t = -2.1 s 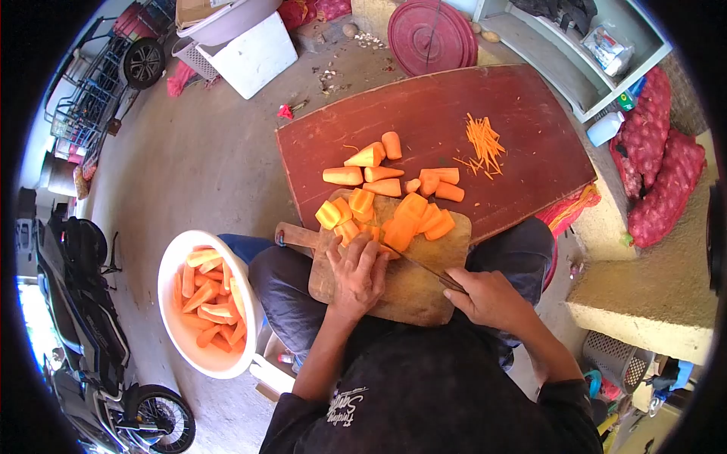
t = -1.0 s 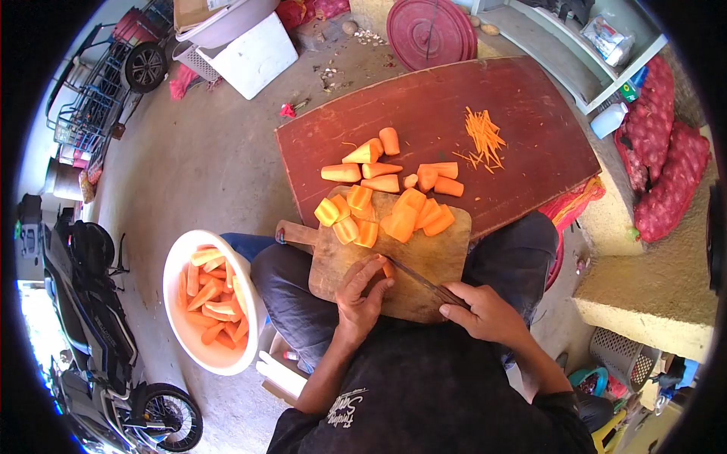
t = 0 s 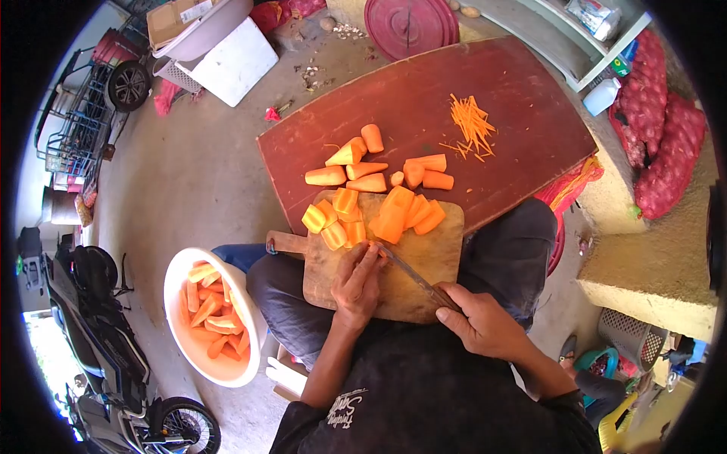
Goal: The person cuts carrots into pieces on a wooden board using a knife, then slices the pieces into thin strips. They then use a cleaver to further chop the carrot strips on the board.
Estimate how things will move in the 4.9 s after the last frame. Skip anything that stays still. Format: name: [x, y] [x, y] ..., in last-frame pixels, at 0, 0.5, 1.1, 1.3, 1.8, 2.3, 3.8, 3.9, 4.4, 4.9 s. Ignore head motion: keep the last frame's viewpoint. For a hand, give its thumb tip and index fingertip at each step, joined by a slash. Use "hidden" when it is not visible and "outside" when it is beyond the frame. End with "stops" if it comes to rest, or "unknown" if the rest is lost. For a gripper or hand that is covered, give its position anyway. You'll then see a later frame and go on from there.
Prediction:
cleaver with wooden handle: [418, 278] [416, 275] [408, 278] [406, 272] [420, 261] [471, 240] [418, 187] [415, 181] [439, 243] [408, 230]
small carrot piece: [376, 249] [374, 248] [374, 248] [373, 246] [362, 248] [351, 243] hidden hidden hidden hidden
heap of flat carrot slices: [371, 216] [371, 216] [371, 216] [371, 216] [371, 216] [374, 214] [363, 196] [362, 192] stops
tapered peeled carrot chunk: [326, 176] [326, 176] [326, 176] [326, 176] [326, 176] [326, 176] [320, 171] [321, 167] [319, 158] [319, 158]
left hand: [379, 260]/[375, 245] [372, 259]/[375, 245] [378, 262]/[374, 246] [378, 260]/[374, 245] [363, 259]/[350, 242] [376, 258]/[327, 217] [372, 221]/[348, 182] [373, 217]/[348, 178] [360, 224]/[335, 176] [348, 210]/[341, 179]
right hand: [438, 315]/[438, 292] [436, 308]/[434, 292] [424, 311]/[428, 293] [420, 298]/[425, 283] [443, 297]/[442, 284] [489, 262]/[480, 252] [437, 203]/[442, 200] [433, 198]/[439, 196] [462, 269]/[463, 258] [425, 249]/[421, 236]

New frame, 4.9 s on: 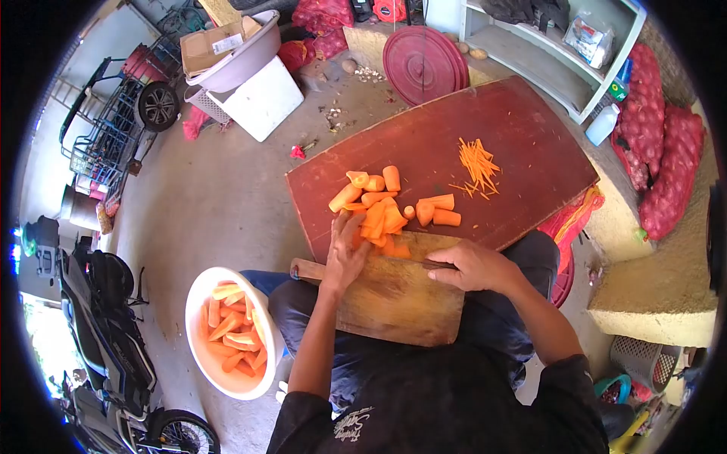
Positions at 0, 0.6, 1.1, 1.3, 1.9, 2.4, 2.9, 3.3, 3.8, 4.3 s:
cleaver with wooden handle: [418, 260] [425, 250] [407, 293] [394, 280] [409, 258] [406, 286] [425, 286] [427, 284] [414, 291] [412, 288]
tapered peeled carrot chunk: [344, 197] [344, 197] [344, 187] [340, 192] [360, 257] [366, 273] [367, 283] [373, 271] [377, 274] [376, 277]
left hand: [366, 243]/[361, 215] [368, 226]/[362, 198] [339, 200]/[336, 177] [335, 202]/[333, 180] [366, 269]/[351, 247] [376, 281]/[358, 267] [370, 291]/[359, 280] [382, 283]/[368, 260] [386, 284]/[373, 262] [382, 286]/[376, 273]
right hand: [432, 277]/[430, 266] [444, 266]/[448, 258] [425, 312]/[426, 303] [408, 293]/[412, 287] [423, 277]/[432, 277] [420, 310]/[424, 300] [438, 311]/[443, 306] [444, 315]/[447, 301] [428, 317]/[425, 297] [429, 316]/[427, 295]

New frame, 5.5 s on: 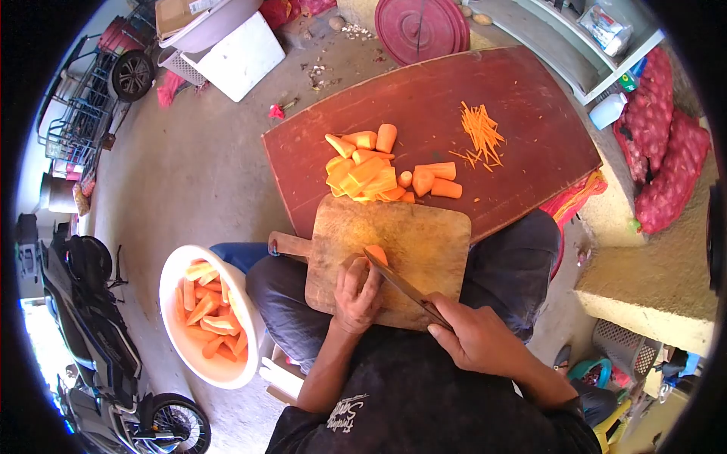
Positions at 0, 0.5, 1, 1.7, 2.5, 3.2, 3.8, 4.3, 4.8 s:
cleaver with wooden handle: [403, 287] [382, 257] [393, 266] [396, 274] [384, 264] [385, 255] [403, 268] [406, 259] [401, 273]
small bunch of long carrot slices: hidden hidden [391, 264] [391, 264] [391, 264] [391, 264] [391, 264] [418, 239] [407, 231]
right hand: [433, 333]/[430, 303] [408, 292]/[410, 275] [418, 300]/[415, 274] [426, 318]/[420, 284] [410, 296]/[411, 272] [412, 287]/[408, 263] [419, 293]/[426, 279] [424, 278]/[431, 274] [427, 310]/[431, 290]

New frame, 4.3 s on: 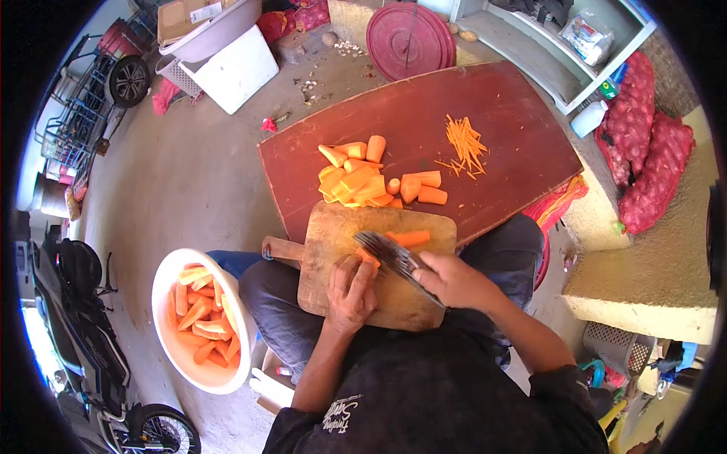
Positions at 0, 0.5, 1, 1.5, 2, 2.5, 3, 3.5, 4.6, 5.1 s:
cleaver with wooden handle: [395, 259] [391, 270] [388, 270] [391, 276] [388, 273] [389, 260] [382, 273] [379, 267] [383, 270] [391, 263]
left hand: [371, 271]/[371, 259] [360, 272]/[362, 252] [360, 282]/[366, 259] [363, 284]/[369, 260] [365, 285]/[370, 260] [363, 283]/[369, 258] [361, 284]/[365, 261] [366, 287]/[369, 263] [364, 285]/[367, 262] [364, 281]/[366, 259]
right hand: [413, 277]/[419, 273] [417, 303]/[420, 285] [417, 307]/[414, 278] [421, 312]/[420, 288] [416, 305]/[415, 284] [401, 279]/[407, 269] [411, 308]/[405, 279] [408, 297]/[407, 275] [413, 296]/[414, 277] [418, 291]/[415, 271]

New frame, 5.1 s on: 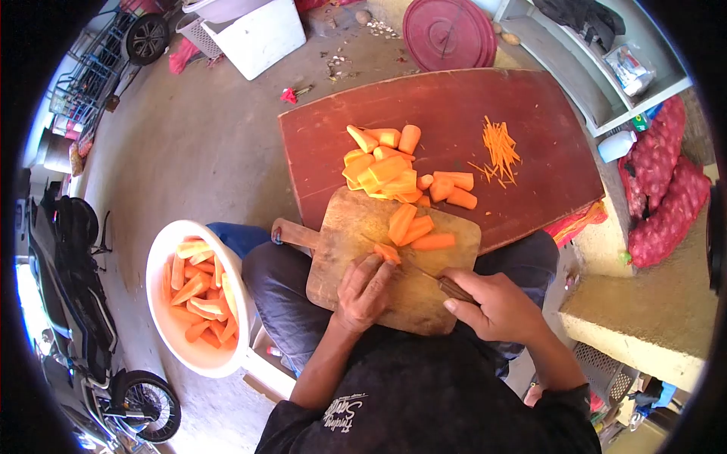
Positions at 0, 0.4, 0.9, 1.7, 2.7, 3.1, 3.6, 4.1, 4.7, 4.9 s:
tapered peeled carrot chunk: [386, 254] [386, 254] [386, 255] [380, 253] [386, 255] [385, 260] [381, 261] [367, 246] stops
left hand: [382, 280]/[390, 259] [380, 280]/[388, 260] [382, 280]/[391, 261] [377, 273]/[382, 259] [389, 269]/[387, 257] [389, 269]/[386, 259] [383, 273]/[379, 265] [366, 252]/[359, 233] stops
right hand: [446, 304]/[444, 281] [445, 312]/[443, 287] [437, 288]/[434, 267] [441, 315]/[439, 289] [443, 310]/[448, 296] [442, 314]/[446, 300] [448, 313]/[450, 298] [428, 307]/[436, 297] stops

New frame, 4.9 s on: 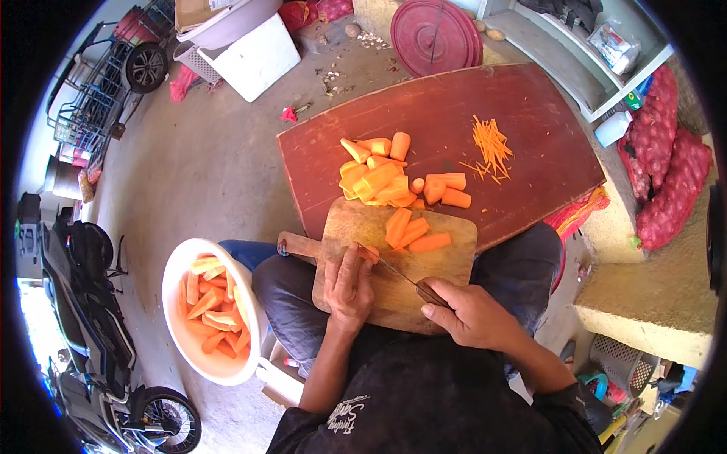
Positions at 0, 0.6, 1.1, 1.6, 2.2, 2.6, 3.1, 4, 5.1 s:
cleaver with wooden handle: [403, 276] [395, 266] [390, 268] [392, 273] [391, 273] [389, 274] [388, 273] [466, 277] [454, 235]
heap of flat carrot slices: [375, 182] [375, 182] [375, 182] [375, 182] [375, 182] [375, 182] [375, 182] [375, 182] [362, 172]
tapered peeled carrot chunk: [367, 254] [364, 253] [366, 257] [363, 257] [363, 256] [362, 256] [357, 255] [378, 241] hidden
small bunch of long carrot slices: [412, 233] [412, 233] [412, 233] [412, 233] [412, 233] [412, 233] [412, 233] [408, 234] [396, 191]
left hand: [364, 261]/[354, 240] [365, 260]/[354, 241] [363, 262]/[356, 247] [360, 261]/[353, 249] [359, 261]/[351, 249] [360, 261]/[351, 251] [359, 260]/[352, 251] [405, 269]/[387, 228] [396, 208]/[378, 174]
right hand: [425, 309]/[429, 295] [412, 292]/[423, 284] [416, 302]/[423, 290] [409, 300]/[420, 289] [413, 305]/[426, 300] [410, 308]/[422, 297] [410, 303]/[422, 292] [488, 284]/[474, 289] [464, 264]/[465, 259]

